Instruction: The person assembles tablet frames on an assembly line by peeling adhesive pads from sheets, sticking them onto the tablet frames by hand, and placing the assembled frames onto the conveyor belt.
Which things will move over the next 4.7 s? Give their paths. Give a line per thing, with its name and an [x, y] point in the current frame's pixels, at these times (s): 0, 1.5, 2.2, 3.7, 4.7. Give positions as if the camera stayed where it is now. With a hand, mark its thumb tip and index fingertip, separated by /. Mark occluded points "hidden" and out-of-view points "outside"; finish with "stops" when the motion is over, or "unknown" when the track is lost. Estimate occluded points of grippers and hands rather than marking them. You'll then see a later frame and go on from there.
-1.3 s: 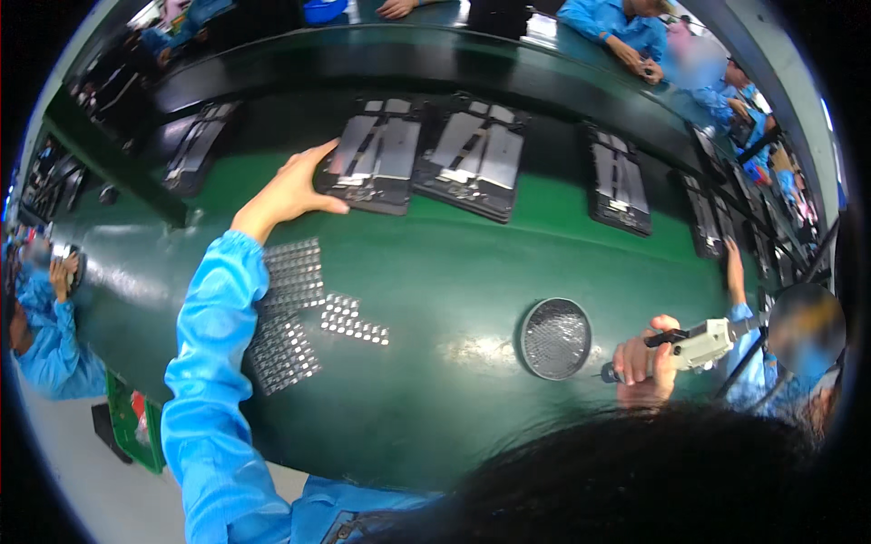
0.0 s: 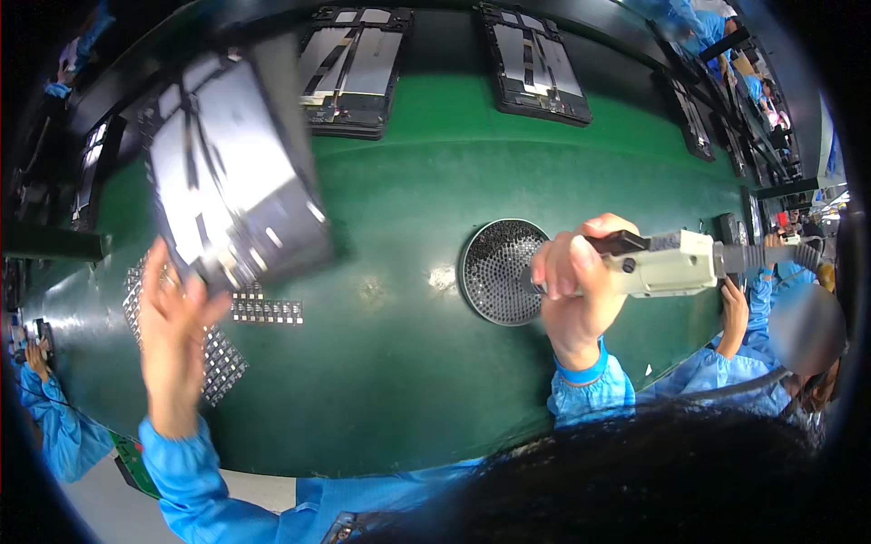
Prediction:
electric screwdriver: [653, 265] [676, 257] [710, 292] [418, 347] [396, 348]
black tablet frame with silver panels: [234, 170] [412, 273] stops
small black pad: hidden hidden [273, 315] [352, 348] [352, 347]
left hand: [204, 276]/[178, 233] [288, 321]/[283, 289] [280, 322]/[269, 304] [355, 360]/[333, 332] [354, 359]/[334, 332]
right hand: [579, 242]/[593, 219] [639, 230]/[626, 211] [690, 261]/[664, 229] [363, 325]/[359, 284] [317, 325]/[341, 302]

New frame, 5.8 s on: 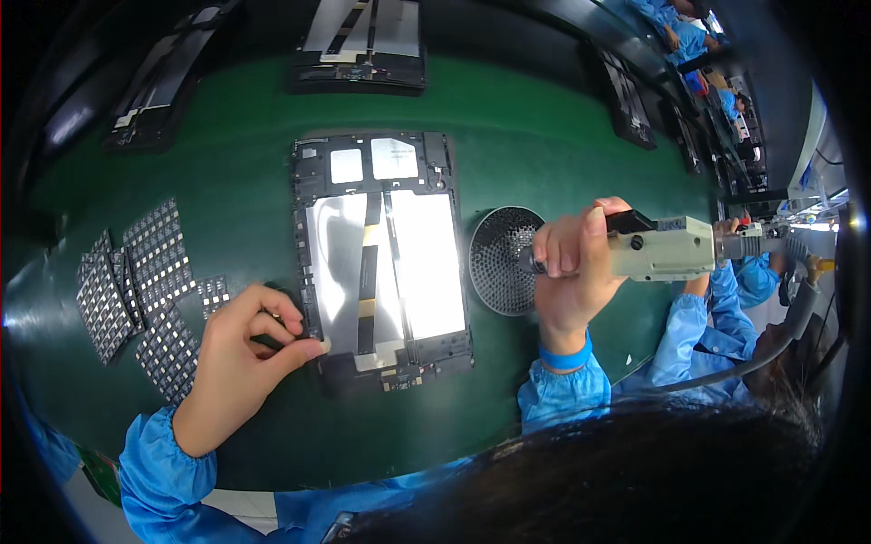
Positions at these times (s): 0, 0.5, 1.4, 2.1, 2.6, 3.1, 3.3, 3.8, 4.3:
electric screwdriver: [646, 250] [641, 244] [648, 246] [382, 389] [374, 371] [363, 367] [409, 376] [667, 327] [685, 290]
black tablet frame with silver panels: [382, 258] [382, 258] [382, 258] [382, 258] [382, 258] [382, 258] [382, 258] [385, 260] [296, 48]
left hand: [317, 349]/[291, 322] [316, 349]/[292, 323] [316, 343]/[297, 324] [311, 333]/[300, 317] [304, 334]/[301, 315] [305, 330]/[302, 312] [291, 323]/[293, 300] [367, 387]/[370, 338] [313, 109]/[314, 37]
right hand: [600, 208]/[598, 198] [594, 203]/[587, 194] [607, 220]/[587, 191] [359, 367]/[333, 301] [320, 357]/[351, 284] [309, 348]/[325, 308] [294, 354]/[322, 323] [593, 335]/[578, 275] [650, 270]/[636, 212]

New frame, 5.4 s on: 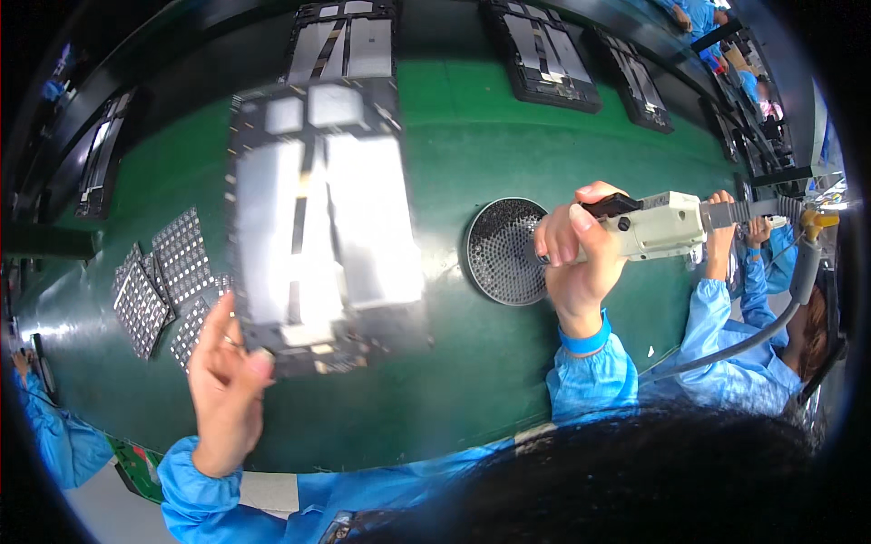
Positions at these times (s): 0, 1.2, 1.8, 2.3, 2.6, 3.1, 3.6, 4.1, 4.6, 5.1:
electric screwdriver: [648, 228] [696, 309] [616, 346] [510, 402] [475, 416] [373, 390] [362, 379] [357, 354] [601, 300] [674, 259]
black tablet frame with silver panels: [324, 227] [396, 281] stops
small black pad: hidden [234, 296] [338, 360] [351, 356] [341, 352] [334, 355] stops
left hand: [263, 351]/[232, 289] [243, 309]/[222, 268] [321, 360]/[316, 348] [342, 362]/[340, 348] [342, 363]/[328, 342] [341, 367]/[318, 339] [343, 369]/[322, 340] stops
right hand: [582, 209]/[581, 189] [693, 286]/[646, 236] [610, 320]/[525, 255] [513, 390]/[410, 315] [470, 401]/[386, 330] [347, 367]/[320, 319] [319, 371]/[333, 311] [284, 346]/[316, 318] [486, 281]/[479, 241] [627, 223]/[614, 204]

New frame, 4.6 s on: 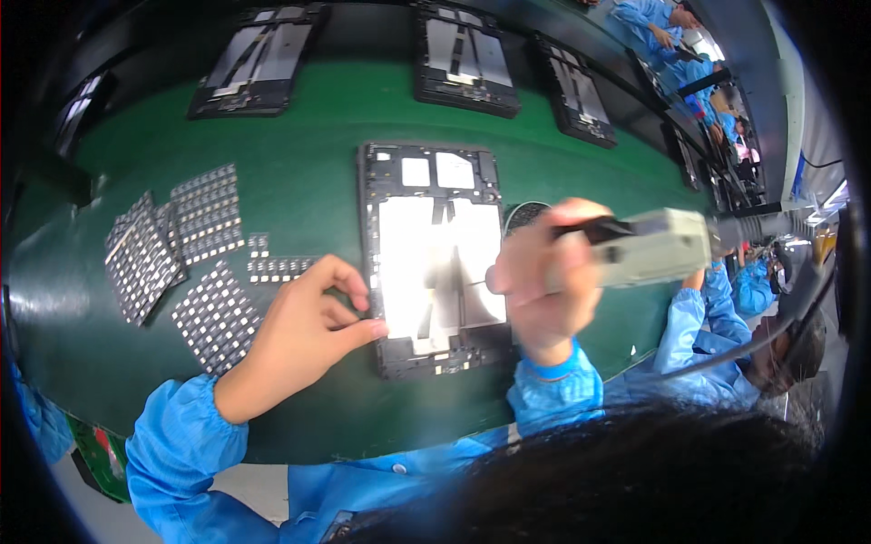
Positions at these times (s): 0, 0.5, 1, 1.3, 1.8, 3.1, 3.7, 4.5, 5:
electric screwdriver: [633, 250] [658, 249] [653, 244] [651, 241] [657, 234] [491, 318] [568, 311] [669, 259] [648, 246]
left hand: [381, 329]/[357, 300] [379, 337]/[358, 303] [377, 337]/[357, 304] [378, 337]/[358, 306] [384, 318]/[368, 301] [384, 314]/[375, 298] [381, 312]/[374, 300] [347, 285]/[348, 276] [353, 293]/[349, 280]
right hand: [563, 235]/[550, 213] [626, 222]/[617, 209] [620, 217]/[609, 203] [618, 216]/[604, 203] [631, 212]/[609, 194] [490, 309]/[436, 268] [582, 315]/[524, 266] [648, 233]/[635, 211] [619, 221]/[606, 205]

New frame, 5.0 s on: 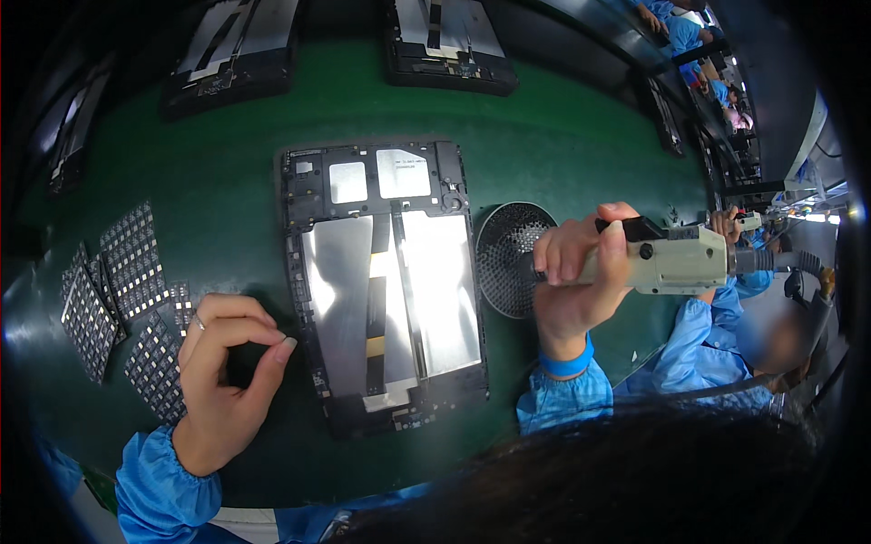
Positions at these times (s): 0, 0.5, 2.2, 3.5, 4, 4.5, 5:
electric screwdriver: [659, 261] [685, 297] [392, 492] hidden hidden hidden hidden
black tablet frame with silver panels: [385, 283] [385, 283] [385, 283] [525, 73] outside stops
black tablet frame with silver panels: [234, 52] [234, 52] [234, 52] [234, 52] [234, 52] [125, 77] [78, 382]
left hand: [285, 344]/[271, 336] [320, 365]/[312, 338] [307, 365]/[299, 341] [451, 148]/[431, 117] [115, 157]/[90, 95] [87, 135]/[78, 123] [81, 455]/[78, 425]
right hand: [620, 228]/[602, 204] [683, 270]/[659, 211] [352, 469]/[347, 388] unknown

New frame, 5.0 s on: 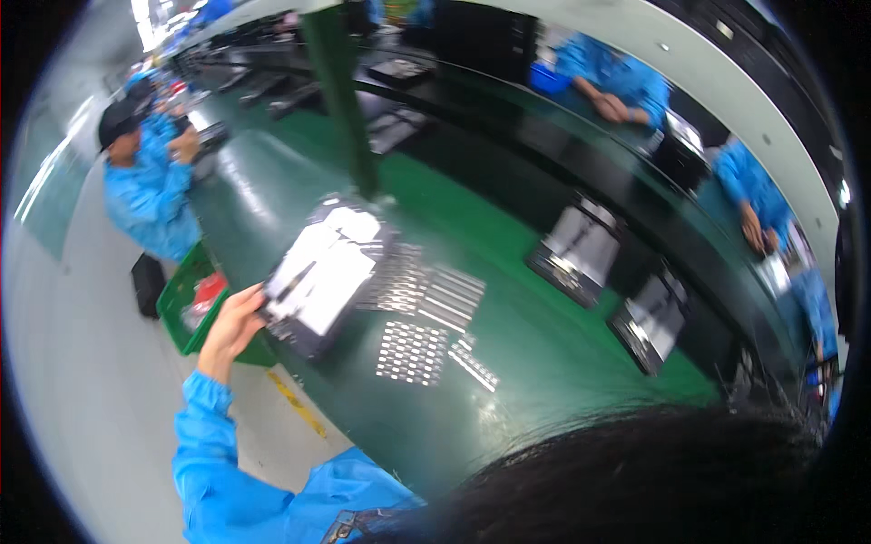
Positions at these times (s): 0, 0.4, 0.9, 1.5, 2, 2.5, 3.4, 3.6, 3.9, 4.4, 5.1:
electric screwdriver: hidden [679, 507] [697, 506] [713, 502] [688, 501] [681, 503] [686, 494] [681, 494] [670, 473] [656, 483] [583, 430]
black tablet frame with silver panels: [578, 249] [578, 249] [581, 230] [546, 422] [553, 421] stops
small black pad: hidden hidden hidden hidden hidden [527, 404] [528, 404] [524, 405] [516, 407] [504, 420] [500, 415]
left hand: [267, 290]/[283, 281] [428, 273]/[429, 221] [554, 226]/[550, 222] [487, 469]/[495, 414] [481, 389]/[503, 369] [515, 407]/[523, 396] [517, 404]/[528, 396] [514, 403]/[525, 395] [517, 402]/[522, 394] [497, 420]/[501, 414] [498, 423]/[499, 406]
right hand: [671, 450]/[664, 432] [677, 505]/[675, 485] [696, 493]/[693, 478] [710, 482]/[716, 474] [677, 485]/[686, 471] [667, 484]/[675, 475] [672, 471]/[675, 463] [664, 465]/[666, 461] [655, 457]/[660, 446] [654, 471]/[657, 445] [559, 415]/[573, 401]

